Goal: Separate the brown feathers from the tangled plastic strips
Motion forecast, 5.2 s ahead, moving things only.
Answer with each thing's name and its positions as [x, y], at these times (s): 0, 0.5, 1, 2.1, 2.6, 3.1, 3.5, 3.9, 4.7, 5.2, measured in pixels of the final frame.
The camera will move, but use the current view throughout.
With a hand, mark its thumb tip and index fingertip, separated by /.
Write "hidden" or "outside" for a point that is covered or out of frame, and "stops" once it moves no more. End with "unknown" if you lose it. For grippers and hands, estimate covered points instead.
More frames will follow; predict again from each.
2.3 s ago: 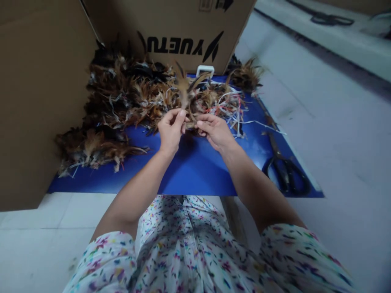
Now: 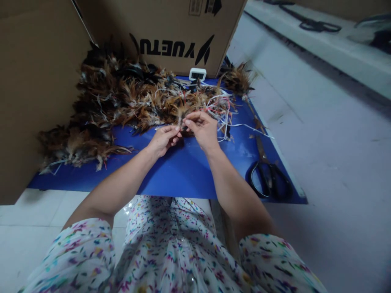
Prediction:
bunch of brown feathers: [181, 112] [180, 112] [163, 103] [166, 105] [164, 103] [187, 110] [187, 110] [189, 110] [162, 100] [158, 100]
left hand: [183, 127]/[180, 131] [183, 127]/[178, 133] [167, 115]/[166, 119] [171, 118]/[168, 123] [166, 116]/[166, 119] [188, 127]/[183, 133] [189, 128]/[184, 134] [190, 129]/[185, 135] [169, 114]/[166, 118] [167, 113]/[164, 117]
right hand: [182, 119]/[186, 118] [182, 121]/[184, 119] [183, 134]/[182, 135] [190, 124]/[190, 128] unknown

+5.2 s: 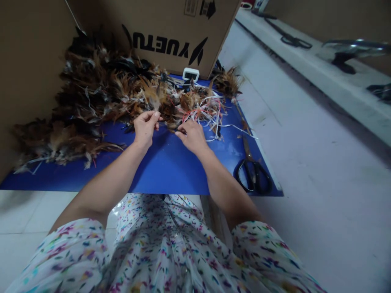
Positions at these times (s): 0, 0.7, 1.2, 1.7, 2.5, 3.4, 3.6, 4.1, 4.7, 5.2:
bunch of brown feathers: [153, 98] [160, 100] [168, 106] [167, 106] [173, 110] [178, 115] [178, 115] [184, 117] [189, 112] [187, 106]
left hand: [162, 111]/[158, 115] [167, 115]/[163, 118] [174, 123]/[171, 125] [171, 122]/[168, 123] [175, 127]/[174, 128] [182, 131]/[177, 135] [182, 131]/[177, 135] [182, 134]/[177, 139] [185, 131]/[180, 136] [182, 126]/[180, 131]
right hand: [177, 132]/[178, 132] [181, 125]/[183, 128] [182, 124]/[185, 127] [185, 124]/[188, 126] [178, 129]/[179, 123] [177, 127]/[179, 126] [176, 127]/[179, 126] [175, 133]/[178, 132] [177, 127]/[181, 131] [174, 120]/[178, 125]

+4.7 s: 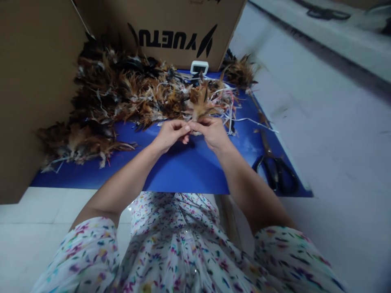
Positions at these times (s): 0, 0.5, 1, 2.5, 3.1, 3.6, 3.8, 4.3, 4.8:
bunch of brown feathers: [200, 106] [197, 100] [191, 112] [184, 114] [185, 114] [189, 117] [191, 118] stops
left hand: [196, 126]/[190, 132] [193, 121]/[190, 127] [187, 130]/[187, 138] [181, 127]/[181, 131] [182, 128]/[180, 132] [185, 131]/[182, 136] [186, 133]/[184, 136] stops
right hand: [187, 123]/[192, 127] [183, 115]/[188, 121] [178, 126]/[184, 133] [185, 124]/[186, 123] [195, 129]/[195, 127] [190, 133]/[190, 133] [191, 131]/[191, 131] [189, 132]/[188, 133] [187, 133]/[187, 134]

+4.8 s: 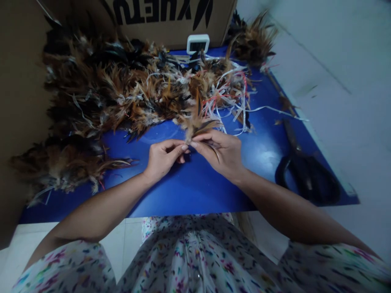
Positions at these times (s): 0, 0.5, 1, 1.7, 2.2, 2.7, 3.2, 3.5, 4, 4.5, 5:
bunch of brown feathers: [196, 125] [195, 125] [172, 111] [171, 111] [170, 111] [183, 117] [205, 141] [205, 139] [202, 136] [208, 140] [206, 141]
left hand: [191, 145]/[189, 147] [191, 144]/[189, 145] [181, 133]/[176, 134] [180, 132]/[176, 134] [179, 132]/[175, 134] [185, 139]/[181, 140] [192, 155]/[193, 157] [191, 153]/[192, 154] [192, 152]/[192, 155] [194, 156]/[194, 159] [193, 156]/[194, 158]
right hand: [192, 143]/[191, 143] [191, 142]/[189, 142] [213, 126]/[208, 123] [210, 133]/[208, 136] [223, 120]/[218, 124] [216, 123]/[207, 122] unknown

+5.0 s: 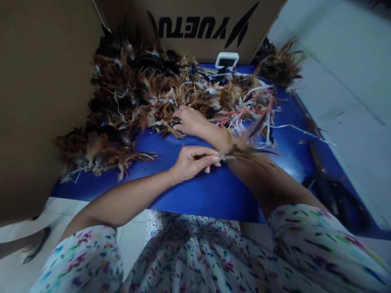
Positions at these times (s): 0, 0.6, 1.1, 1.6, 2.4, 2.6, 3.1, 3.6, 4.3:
bunch of brown feathers: [238, 146] [239, 147] [238, 146] [238, 147] [238, 147] [238, 148] [238, 148] [243, 154] [239, 150]
brown feather with white base: hidden hidden hidden hidden [180, 122] [184, 125] [190, 126] hidden hidden
right hand: [176, 125]/[172, 119] [180, 120]/[177, 120] [176, 112]/[173, 113] [173, 130]/[170, 130] [176, 107]/[186, 111] [182, 106]/[192, 110] [192, 114]/[197, 109] [168, 140]/[172, 137] [211, 99]/[218, 107]

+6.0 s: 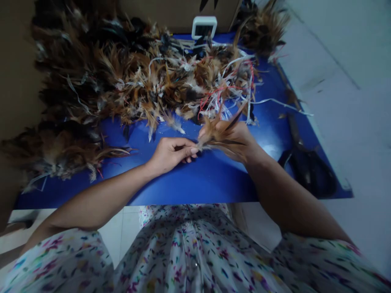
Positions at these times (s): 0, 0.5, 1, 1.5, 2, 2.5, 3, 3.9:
bunch of brown feathers: [217, 137] [214, 138] [215, 140] [217, 140] [201, 121] [149, 80] [144, 76] [187, 100]
small dark brown feather: hidden hidden hidden hidden [204, 134] [173, 123] [179, 116] hidden
left hand: [203, 150]/[198, 153] [203, 150]/[198, 154] [203, 151]/[199, 154] [203, 150]/[198, 152] [199, 140]/[192, 142] [162, 100]/[160, 107] [158, 98]/[156, 104] [184, 127]/[180, 130]

